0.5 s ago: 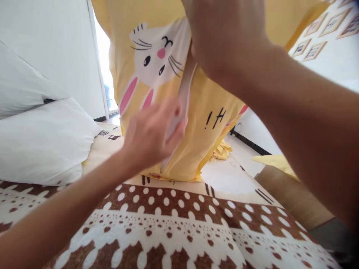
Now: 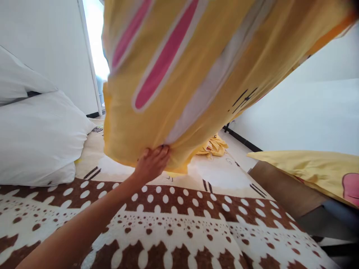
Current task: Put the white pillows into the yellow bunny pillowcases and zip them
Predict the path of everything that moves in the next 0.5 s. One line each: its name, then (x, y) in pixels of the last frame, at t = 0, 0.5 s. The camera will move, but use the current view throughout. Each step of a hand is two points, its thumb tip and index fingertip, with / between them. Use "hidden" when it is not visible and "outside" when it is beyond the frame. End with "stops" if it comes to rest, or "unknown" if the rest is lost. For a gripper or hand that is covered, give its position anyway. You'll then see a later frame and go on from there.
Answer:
pillow in yellow bunny pillowcase: (194, 67) (169, 111)
left hand: (164, 158)/(168, 152) (104, 135)/(105, 129)

